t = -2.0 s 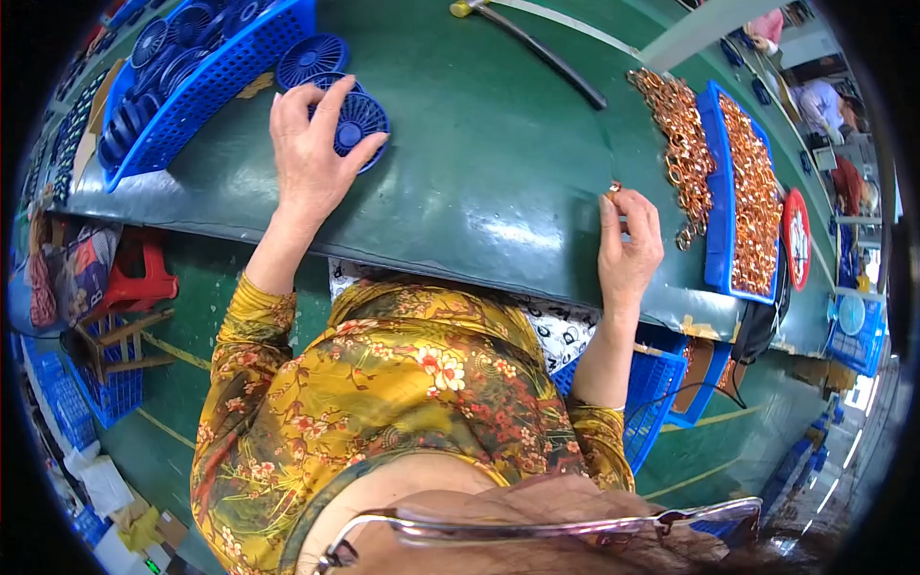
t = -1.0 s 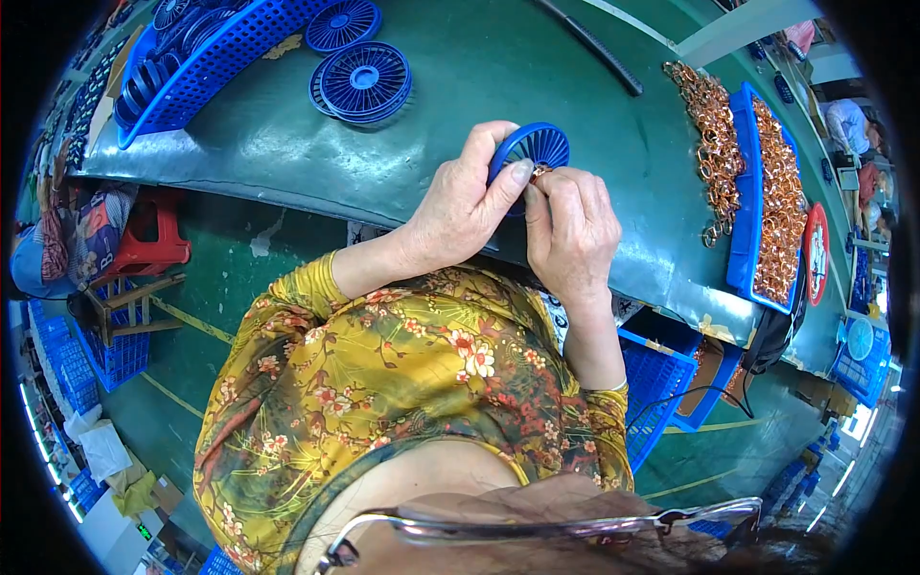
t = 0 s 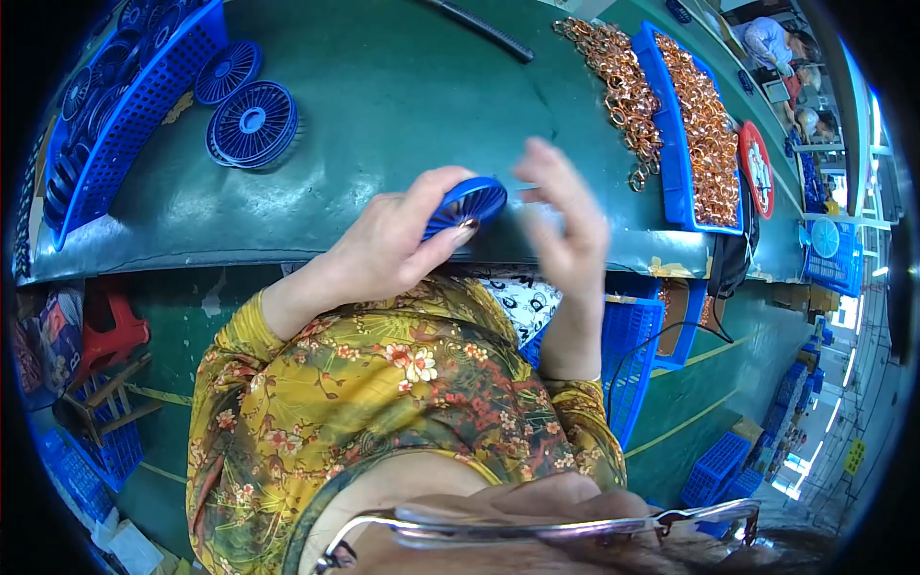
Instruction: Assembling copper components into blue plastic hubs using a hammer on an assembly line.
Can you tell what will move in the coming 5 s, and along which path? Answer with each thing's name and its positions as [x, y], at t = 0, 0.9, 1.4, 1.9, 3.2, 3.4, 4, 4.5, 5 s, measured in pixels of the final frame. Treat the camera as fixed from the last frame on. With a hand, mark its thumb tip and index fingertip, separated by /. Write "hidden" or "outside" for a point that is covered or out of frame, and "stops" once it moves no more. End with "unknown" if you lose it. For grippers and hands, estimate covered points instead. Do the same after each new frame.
blue plastic spoked hub: [464, 210] [455, 150] stops
blue plastic spoked hub: [254, 121] [265, 127] [372, 160] [418, 165] [413, 266] [419, 262] [407, 138] [389, 132] [389, 132]
blue plastic spoked hub: hidden hidden [259, 139] [259, 139] [259, 139] [259, 139] [259, 139] [240, 118] [224, 117]
small copper ring: hidden [561, 139] [499, 166] [428, 171] hidden hidden hidden hidden hidden
left hand: [464, 235]/[469, 169] [271, 133]/[249, 99] [390, 195]/[379, 138] [385, 149]/[401, 143] [418, 288]/[427, 221] [424, 282]/[432, 221] [421, 187]/[437, 136] [252, 135]/[219, 91] [224, 137]/[199, 107]
right hand: [516, 209]/[523, 164] [553, 154]/[560, 148] [486, 180]/[502, 178] [407, 185]/[430, 186] [424, 297]/[411, 257] [432, 288]/[415, 260] [638, 176]/[645, 183] [623, 169]/[635, 176] [617, 177]/[622, 179]

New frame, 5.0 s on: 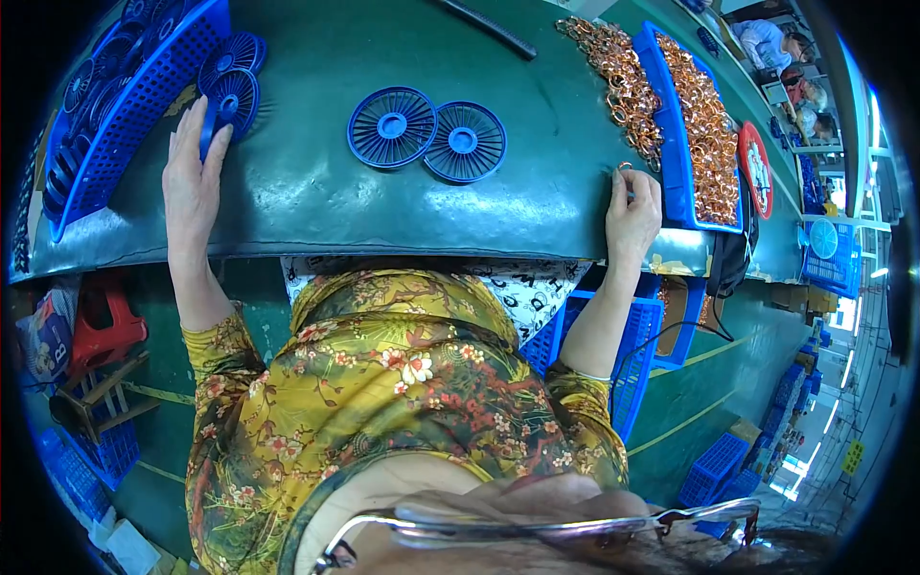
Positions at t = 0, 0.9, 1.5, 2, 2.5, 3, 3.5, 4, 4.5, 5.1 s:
blue plastic spoked hub: [227, 109] [413, 159] [437, 226] [549, 181] [544, 173] stops
blue plastic spoked hub: [231, 111] [231, 111] [231, 111] [231, 111] [241, 104] [378, 139] [436, 178] [448, 178] [447, 232] [454, 216]
small copper ring: [625, 168] [406, 173] hidden hidden hidden hidden hidden hidden hidden hidden
small copper ring: hidden hidden hidden hidden [607, 164] [515, 184] [456, 175] [466, 181] hidden hidden
left hand: [226, 130]/[202, 99] [406, 183]/[396, 144] [442, 229]/[442, 177] [545, 208]/[579, 192] [273, 123]/[230, 75] [351, 131]/[375, 128] [423, 176]/[429, 151] [446, 209]/[436, 150] [443, 251]/[459, 169] [461, 242]/[460, 179]
right hand: [616, 175]/[622, 176] [429, 189]/[431, 173] [452, 243]/[437, 213] [621, 131]/[632, 142] [593, 175]/[599, 167] [496, 201]/[518, 193] [443, 187]/[460, 191] [450, 188]/[478, 175] [447, 252]/[446, 220] [470, 219]/[480, 161]

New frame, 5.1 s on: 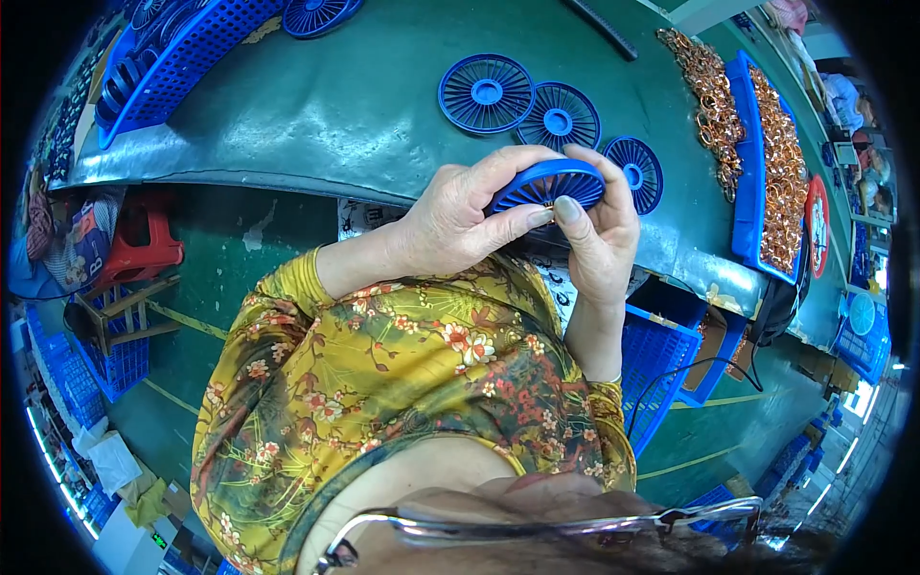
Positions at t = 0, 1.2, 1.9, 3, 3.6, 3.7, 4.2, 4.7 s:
blue plastic spoked hub: [546, 191] [538, 171] [534, 168] [532, 162] [531, 170] [531, 172] [541, 227] [403, 60]
small copper ring: hidden [547, 178] [553, 183] [550, 172] [543, 182] [544, 184] [480, 122] [408, 65]
left hand: [543, 222]/[554, 157] [523, 149]/[536, 129] [519, 155]/[525, 132] [520, 165]/[515, 136] [525, 183]/[519, 139] [527, 188]/[519, 136] [546, 234]/[557, 179] [416, 79]/[402, 30]
right hand: [556, 200]/[574, 145] [529, 196]/[553, 196] [534, 196]/[557, 196] [533, 191]/[543, 188] [532, 202]/[543, 189] [530, 205]/[539, 189] [536, 253]/[543, 213] [698, 130]/[711, 131]

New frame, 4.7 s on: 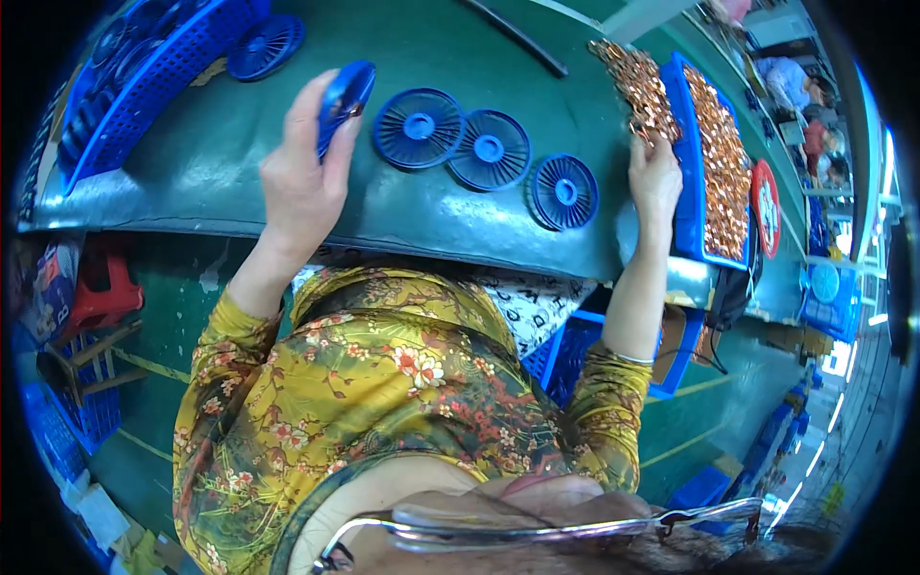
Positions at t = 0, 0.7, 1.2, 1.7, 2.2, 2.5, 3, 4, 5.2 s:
blue plastic spoked hub: [345, 105] [365, 113] stops
blue plastic spoked hub: [266, 46] [276, 40] [324, 78] [430, 162] [438, 163] [433, 178] [310, 97] [305, 117] [305, 117]
blue plastic spoked hub: hidden hidden [269, 45] [269, 45] [269, 45] [269, 45] [269, 45] [296, 46] [445, 151]
small copper ring: hidden [602, 144] [538, 181] [450, 170] [455, 173] hidden hidden hidden hidden
small copper ring: hidden hidden hidden hidden hidden hidden hidden [580, 151] [463, 156]
left hand: [358, 122]/[343, 75] [285, 43]/[238, 35] [319, 93]/[308, 84] [418, 165]/[427, 141] [433, 187]/[432, 130] [437, 183]/[437, 131] [313, 121]/[308, 80] [302, 58]/[276, 54] [442, 175]/[437, 120]
right hand: [637, 140]/[650, 139] [593, 153]/[601, 151] [523, 195]/[538, 188] [445, 190]/[456, 184] [450, 186]/[460, 150] [442, 206]/[446, 159] [626, 146]/[638, 155] [566, 165]/[579, 159] [449, 165]/[479, 133]

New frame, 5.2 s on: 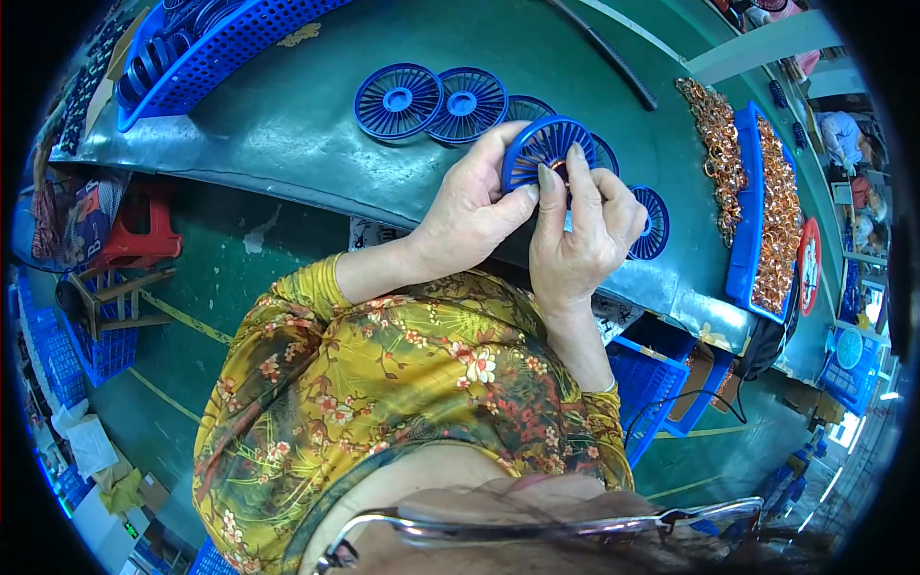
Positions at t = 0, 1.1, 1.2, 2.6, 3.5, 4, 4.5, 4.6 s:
blue plastic spoked hub: [528, 109] [528, 109] [528, 109] [528, 109] [528, 109] [561, 155] [590, 117] [590, 117]
blue plastic spoked hub: [464, 105] [464, 105] [464, 105] [464, 105] [464, 105] [464, 105] [476, 115] [488, 122]
blue plastic spoked hub: [549, 162] [338, 78] [348, 80] [336, 82] stops
yellow-faced hammer with black handle: [597, 42] [580, 28] [603, 39] [663, 271] [627, 227] [694, 238] [565, 238] [588, 218]
left hand: [537, 184]/[538, 128] [353, 94]/[344, 61] [379, 96]/[367, 58] [576, 207]/[644, 123] [522, 179]/[604, 98] [533, 187]/[598, 95] [466, 151]/[531, 54] [484, 162]/[539, 58]
right hand: [542, 175]/[578, 150] [612, 70]/[621, 62] [634, 77]/[639, 74] [654, 338]/[672, 308] [631, 312]/[643, 277] [651, 315]/[665, 278] [597, 313]/[602, 278] [613, 304]/[621, 269]

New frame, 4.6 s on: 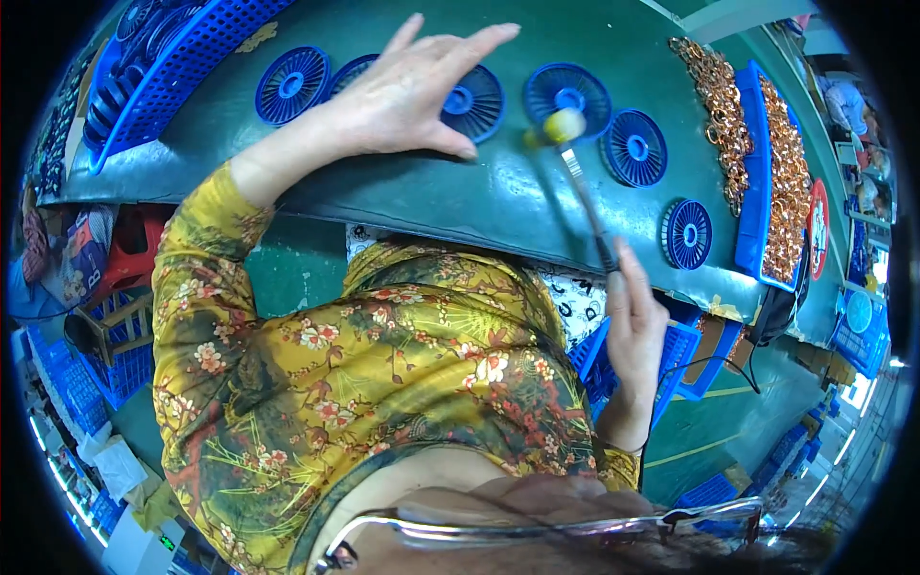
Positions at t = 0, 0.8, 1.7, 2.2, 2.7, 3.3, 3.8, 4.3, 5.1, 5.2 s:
blue plastic spoked hub: [687, 233] [687, 233] [687, 233] [687, 233] [687, 233] [687, 233] [691, 223] outside outside outside
blue plastic spoked hub: [463, 102] [483, 111] [509, 111] [509, 111] [509, 111] [509, 111] [509, 111] hidden hidden hidden
blue plastic spoked hub: [354, 76] [354, 76] [410, 115] [426, 53] [426, 53] [426, 53] [426, 53] hidden hidden hidden
blue plastic spoked hub: [292, 85] [292, 85] [292, 85] [322, 100] [332, 112] [342, 102] [393, 138] outside outside outside
yellow-faced hammer with black handle: [582, 194] [538, 140] [496, 148] [483, 125] [450, 67] [393, 127] [643, 197] outside [605, 78] [607, 78]
left hand: [465, 143]/[512, 27] [486, 161]/[489, 11] [431, 158]/[397, 17] [360, 133]/[312, 30] [381, 143]/[302, 36] [379, 141]/[296, 35] [415, 200]/[436, 117] outside outside outside
right hand: [614, 282]/[621, 244] [583, 223]/[587, 180] [559, 223]/[556, 179] [545, 218]/[542, 177] [516, 180]/[505, 127] [473, 177]/[470, 143] [641, 241]/[666, 252] outside [638, 115]/[660, 109] [640, 117]/[662, 112]

